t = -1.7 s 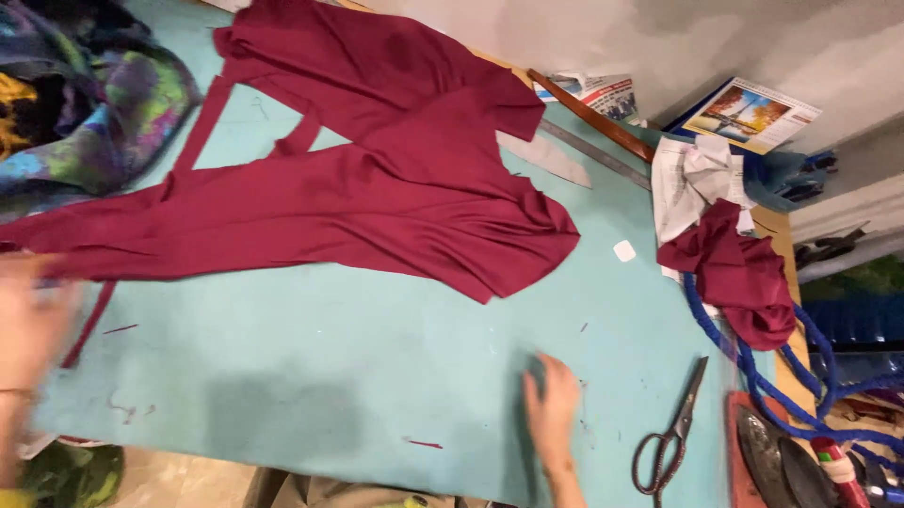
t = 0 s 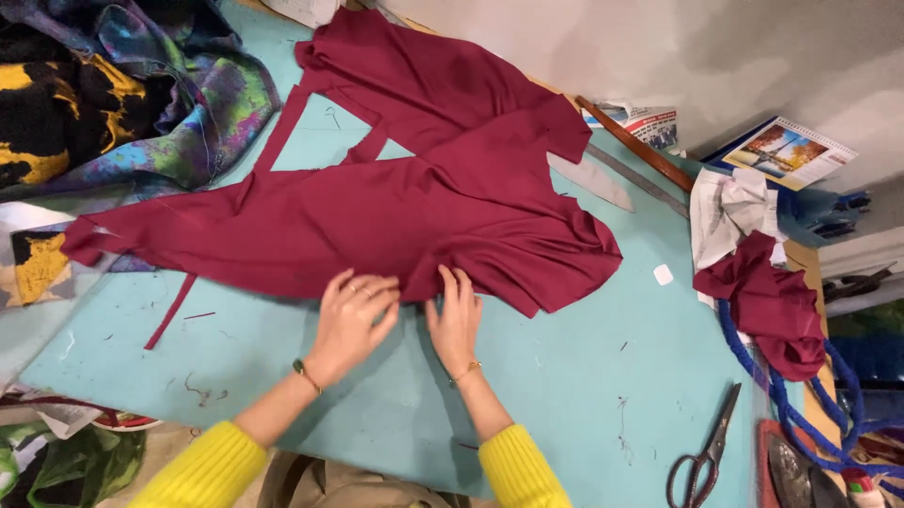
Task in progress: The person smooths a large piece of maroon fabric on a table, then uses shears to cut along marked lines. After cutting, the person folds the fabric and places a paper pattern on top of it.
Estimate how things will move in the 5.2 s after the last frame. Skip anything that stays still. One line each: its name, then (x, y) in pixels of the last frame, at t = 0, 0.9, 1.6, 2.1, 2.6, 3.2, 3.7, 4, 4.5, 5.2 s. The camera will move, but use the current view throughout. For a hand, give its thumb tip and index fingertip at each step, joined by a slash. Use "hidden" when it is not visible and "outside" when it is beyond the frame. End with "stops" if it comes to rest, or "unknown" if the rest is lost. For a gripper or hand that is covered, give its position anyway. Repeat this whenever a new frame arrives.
large maroon fabric: (417, 205) (490, 245) (500, 213) (511, 180) (495, 228) (473, 288) (495, 261) (491, 250) (500, 237) (485, 242)
left hand: (396, 305)/(397, 298) (272, 300)/(306, 282) unknown
right hand: (430, 301)/(441, 266) (621, 430)/(614, 433) unknown

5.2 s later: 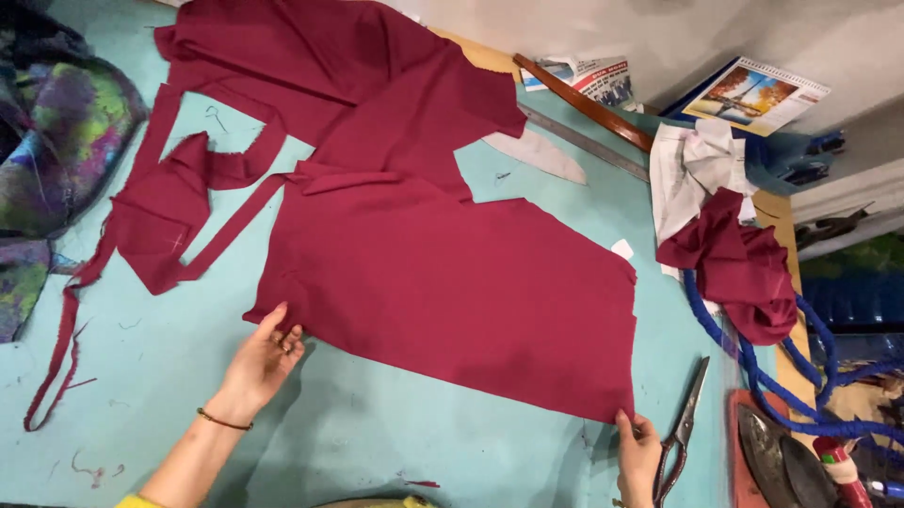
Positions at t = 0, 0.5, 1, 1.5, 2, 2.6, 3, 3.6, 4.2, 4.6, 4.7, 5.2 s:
large maroon fabric: (417, 233) (415, 176) (414, 68) (408, 194) (392, 272) (389, 268) (385, 247) (400, 283) (329, 281) (329, 281) (329, 281) (388, 269)
left hand: (282, 308)/(283, 311) (276, 96)/(264, 123) outside (194, 258)/(192, 274) (204, 392)/(202, 411) (347, 317)/(350, 298) (325, 181)/(302, 159) (391, 260)/(390, 245) (144, 417)/(147, 410) outside outside (307, 173)/(274, 155)
right hand: (624, 414)/(626, 417) (692, 281)/(708, 277) (757, 246)/(773, 249) (632, 334)/(638, 335) (623, 445)/(623, 444) (523, 266)/(522, 256) (506, 224)/(503, 218) (504, 224)/(508, 226) (380, 367)/(370, 358) (497, 334)/(499, 319) (523, 330)/(530, 313) (598, 329)/(608, 316)

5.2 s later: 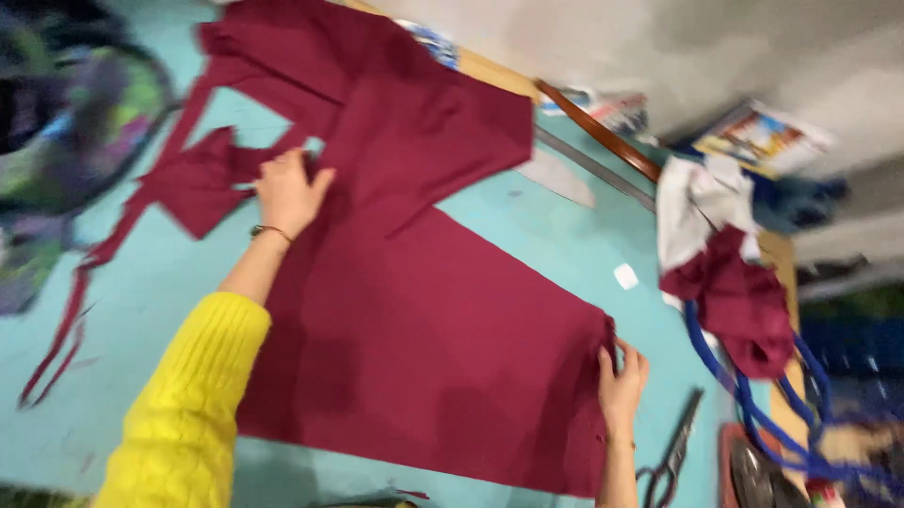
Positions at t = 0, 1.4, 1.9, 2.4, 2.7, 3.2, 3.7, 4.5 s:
large maroon fabric: (403, 275) (382, 276) (392, 272) (395, 266) (402, 260) (372, 261) (388, 275) (388, 275)
left hand: (329, 174)/(299, 154) (326, 204)/(330, 189) (320, 229)/(314, 218) (332, 187)/(326, 182) (349, 173)/(349, 166) (221, 317)/(194, 288) (228, 369)/(216, 373) (248, 361)/(220, 351)
right hand: (604, 351)/(614, 339) (644, 357)/(652, 341) (583, 374)/(589, 374) (610, 347)/(611, 352) (604, 324)/(605, 327) (631, 430)/(634, 422) (605, 458)/(608, 471) (621, 443)/(634, 437)

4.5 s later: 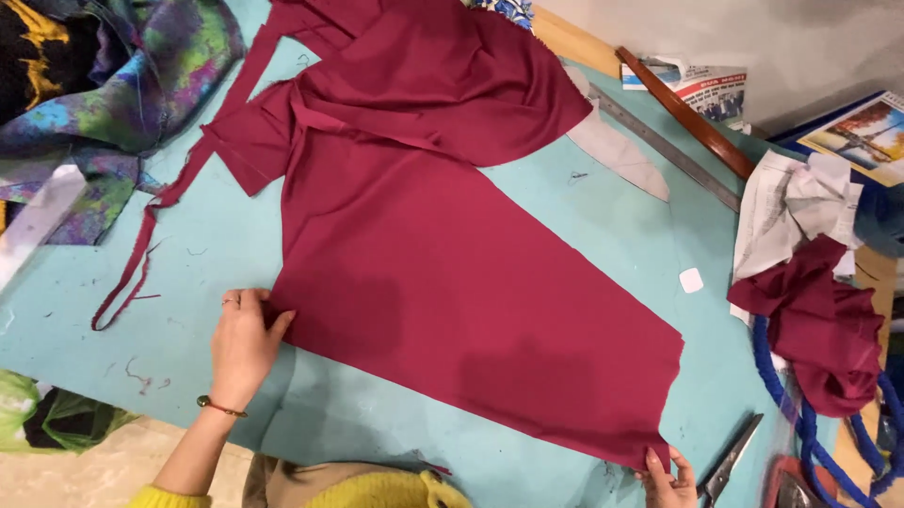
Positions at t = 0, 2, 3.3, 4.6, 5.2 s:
large maroon fabric: (431, 247) (391, 161) (339, 225) stops
left hand: (290, 315)/(265, 301) (187, 185)/(197, 184) (409, 359)/(419, 316) (475, 335)/(480, 291) (479, 341)/(490, 298)
right hand: (651, 453)/(667, 449) (653, 347)/(664, 343) (509, 383)/(529, 354) (606, 351)/(630, 327) (739, 256)/(736, 240)

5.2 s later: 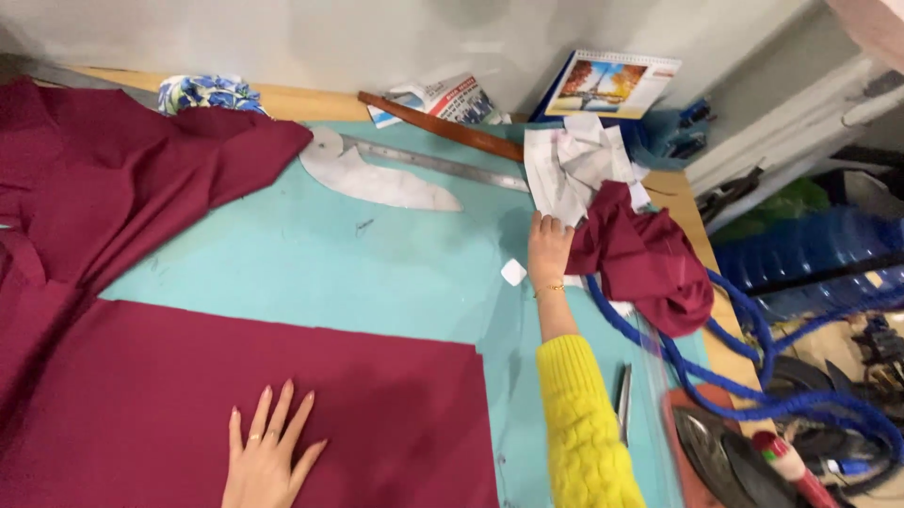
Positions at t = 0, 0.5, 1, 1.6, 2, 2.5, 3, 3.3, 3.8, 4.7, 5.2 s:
newspaper pattern piece: (547, 181) (549, 174) (569, 159) (393, 390) (376, 466) (368, 447) (311, 469) (315, 480) (310, 488) (299, 501) (296, 495)
left hand: (322, 443)/(311, 393) (324, 438)/(311, 394) (321, 438)/(308, 392) (243, 446)/(243, 405) (250, 480)/(231, 441) outside/(241, 451) (191, 487)/(150, 434) (200, 499)/(165, 443) (193, 504)/(161, 444) outside/(148, 464) outside
right hand: (550, 232)/(540, 219) (546, 207)/(543, 202) (575, 190)/(572, 200) (370, 457)/(381, 465) (467, 446)/(470, 431) (494, 352)/(501, 350) (487, 426)/(487, 419) (484, 448)/(488, 436) (474, 451)/(482, 441) (461, 467)/(475, 451) outside/(333, 487)

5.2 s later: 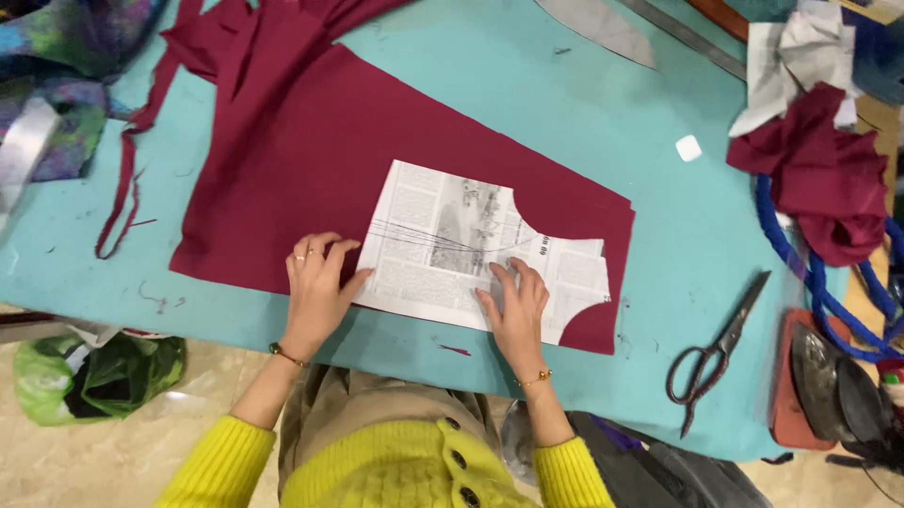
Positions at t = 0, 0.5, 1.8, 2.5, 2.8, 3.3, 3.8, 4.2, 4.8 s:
left hand: (367, 274)/(357, 246) (365, 298)/(366, 272) (373, 283)/(356, 246) (364, 276)/(351, 245) (365, 281)/(366, 251) (403, 307)/(423, 291) (404, 311)/(421, 299) (405, 311)/(421, 300) (401, 331)/(419, 302)
right hand: (479, 291)/(491, 266) (472, 290)/(487, 265) (501, 299)/(516, 272) (504, 298)/(516, 272) (504, 298)/(516, 273) (499, 301)/(515, 275) (504, 315)/(520, 291) (501, 311)/(518, 286) (491, 312)/(514, 283)

